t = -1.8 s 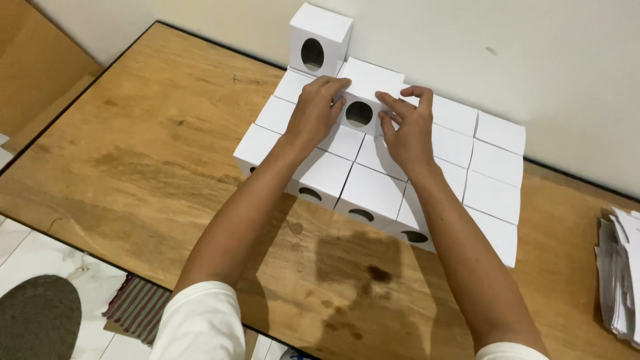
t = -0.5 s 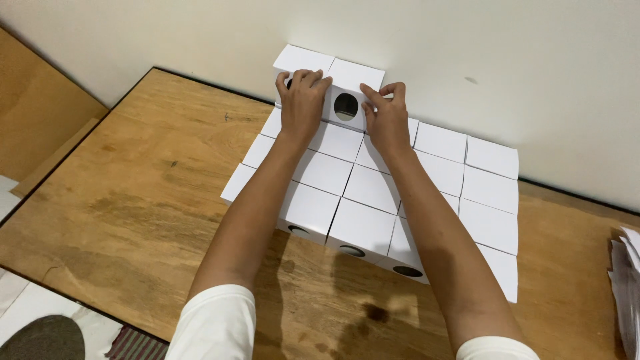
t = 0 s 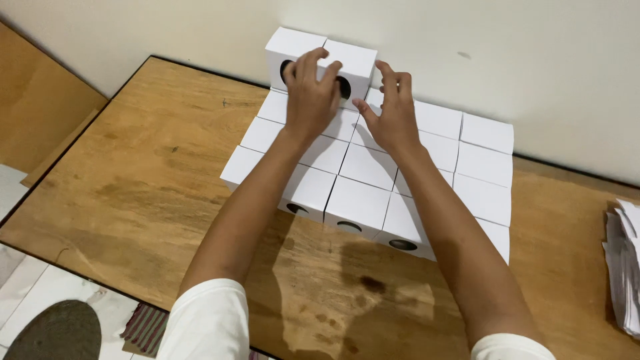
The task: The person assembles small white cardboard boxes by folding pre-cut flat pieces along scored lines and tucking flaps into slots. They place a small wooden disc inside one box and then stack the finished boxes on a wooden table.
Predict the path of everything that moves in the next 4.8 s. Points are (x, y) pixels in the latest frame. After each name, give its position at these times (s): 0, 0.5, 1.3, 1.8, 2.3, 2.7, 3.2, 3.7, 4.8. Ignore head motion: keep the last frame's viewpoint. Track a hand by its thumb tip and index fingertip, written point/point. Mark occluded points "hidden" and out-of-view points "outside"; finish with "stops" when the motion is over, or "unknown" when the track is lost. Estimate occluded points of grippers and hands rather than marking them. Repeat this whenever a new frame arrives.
white die-cut cardboard box blank with oval window: (633, 235) (633, 235) (633, 235) outside outside (568, 315) (525, 256) (487, 227) (478, 228)
left hand: (331, 82)/(338, 66) (496, 230)/(513, 228) outside/(631, 345) outside/(630, 333) (626, 343)/outside (544, 329)/(549, 323) (517, 281)/(524, 247) (469, 249)/(480, 213) (461, 238)/(422, 168)
right hand: (356, 101)/(377, 64) (501, 241)/(517, 222) outside outside outside (540, 330)/(633, 300) (516, 284)/(613, 223) (486, 250)/(601, 196) (481, 269)/(603, 224)

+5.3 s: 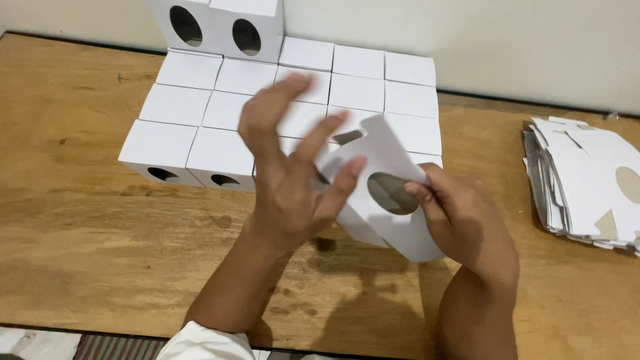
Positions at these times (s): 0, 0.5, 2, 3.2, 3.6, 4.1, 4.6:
white die-cut cardboard box blank with oval window: (385, 188) (389, 204) (400, 209) (379, 249) (426, 215) (414, 216) (398, 226)
left hand: (361, 154)/(341, 111) (371, 161)/(358, 163) (387, 176)/(375, 183) (369, 195)/(363, 209) (401, 222)/(396, 179) (388, 203)/(408, 209) (369, 230)/(344, 203)
right hand: (416, 188)/(410, 191) (437, 184)/(435, 181) (414, 181)/(432, 171) (390, 203)/(387, 208) (485, 178)/(476, 181) (451, 155)/(442, 155) (468, 260)/(494, 239)

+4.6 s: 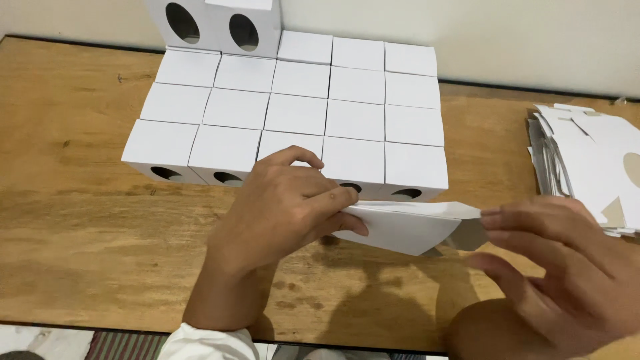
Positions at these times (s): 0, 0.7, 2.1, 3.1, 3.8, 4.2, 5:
white die-cut cardboard box blank with oval window: (400, 222) (400, 211) (377, 224) (440, 132) (383, 136) (394, 135) (444, 193)
left hand: (372, 226)/(346, 200) (390, 202)/(366, 208) (385, 196)/(362, 204) (359, 148)/(341, 93) (337, 112)/(331, 75) (369, 165)/(347, 85) (394, 264)/(407, 166)
right hand: (470, 256)/(497, 235) (439, 208)/(451, 199) (404, 198)/(408, 188) (542, 132)/(574, 123) (405, 183)/(412, 145) (420, 232)/(440, 149) (488, 242)/(543, 121)

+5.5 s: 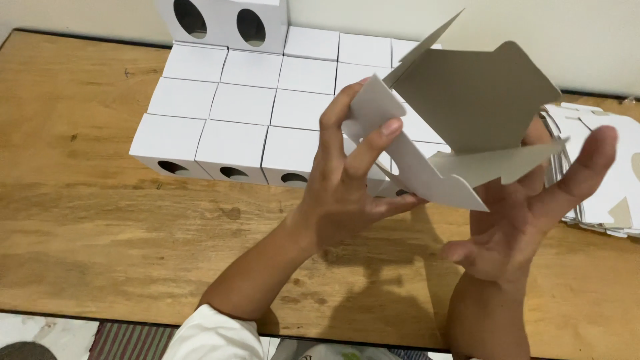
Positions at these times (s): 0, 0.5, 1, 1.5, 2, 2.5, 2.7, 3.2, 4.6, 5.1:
white die-cut cardboard box blank with oval window: (450, 125) (449, 199) (417, 183) (405, 185) (406, 177) (418, 160) (423, 156) (423, 153) (426, 145) (428, 146)
left hand: (429, 191)/(393, 129) (382, 274)/(420, 153) (384, 226)/(346, 129) (376, 212)/(341, 139) (389, 213)/(340, 137) (394, 203)/(387, 183) (396, 205)/(381, 191) (400, 199)/(380, 189) (409, 199)/(394, 180) (412, 224)/(413, 176)
right hand: (449, 247)/(612, 153) (454, 265)/(514, 177) (438, 246)/(475, 198) (428, 267)/(443, 194) (424, 205)/(431, 171) (420, 219)/(424, 179) (456, 216)/(464, 183) (465, 199)/(453, 185) (448, 178)/(440, 180) (452, 177)/(444, 181)

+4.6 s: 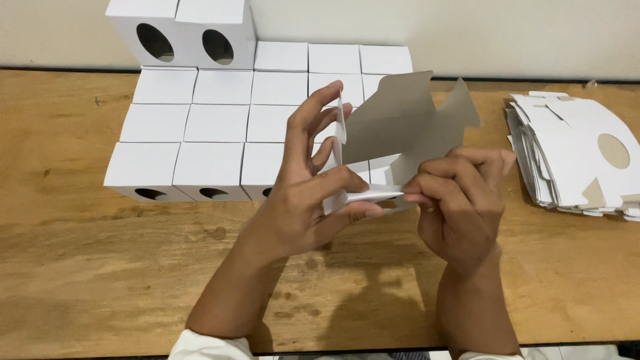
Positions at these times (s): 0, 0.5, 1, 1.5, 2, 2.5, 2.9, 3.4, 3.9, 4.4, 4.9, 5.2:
white die-cut cardboard box blank with oval window: (392, 155) (394, 156) (402, 155) (399, 149) (394, 146) (387, 170) (384, 162) (383, 162) (396, 185) (376, 181) (377, 181) (372, 198)
left hand: (380, 212)/(364, 193) (384, 236)/(381, 188) (386, 222)/(383, 200) (386, 211)/(382, 184) (388, 205)/(385, 172) (373, 207)/(361, 164) (360, 202)/(357, 162) (350, 196)/(350, 155) (332, 200)/(363, 172) (349, 166)/(350, 158) (333, 163)/(354, 154) (326, 174)/(359, 161)
right hand: (416, 185)/(412, 187) (421, 184)/(416, 187) (411, 191)/(408, 196) (397, 188)/(395, 194) (384, 187)/(380, 201) (412, 188)/(406, 179) (428, 176)/(420, 176) (429, 188)/(430, 170) (454, 261)/(493, 153) (409, 243)/(443, 180) (415, 235)/(437, 172) (451, 207)/(421, 160)

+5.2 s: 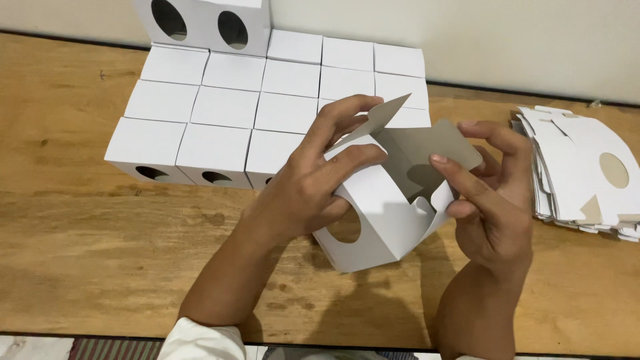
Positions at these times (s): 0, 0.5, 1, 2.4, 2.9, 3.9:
white die-cut cardboard box blank with oval window: (385, 192) (380, 184) (375, 183) (379, 177) (380, 174) (385, 172)
left hand: (340, 164)/(377, 153) (325, 167)/(362, 152) (328, 178)/(378, 163) (347, 151)/(380, 167) (353, 147)/(384, 163) (370, 151)/(391, 157)
right hand: (465, 206)/(436, 158) (427, 239)/(438, 186) (427, 220)/(404, 179) (450, 185)/(434, 191) (448, 183)/(429, 198) (437, 199)/(431, 204)

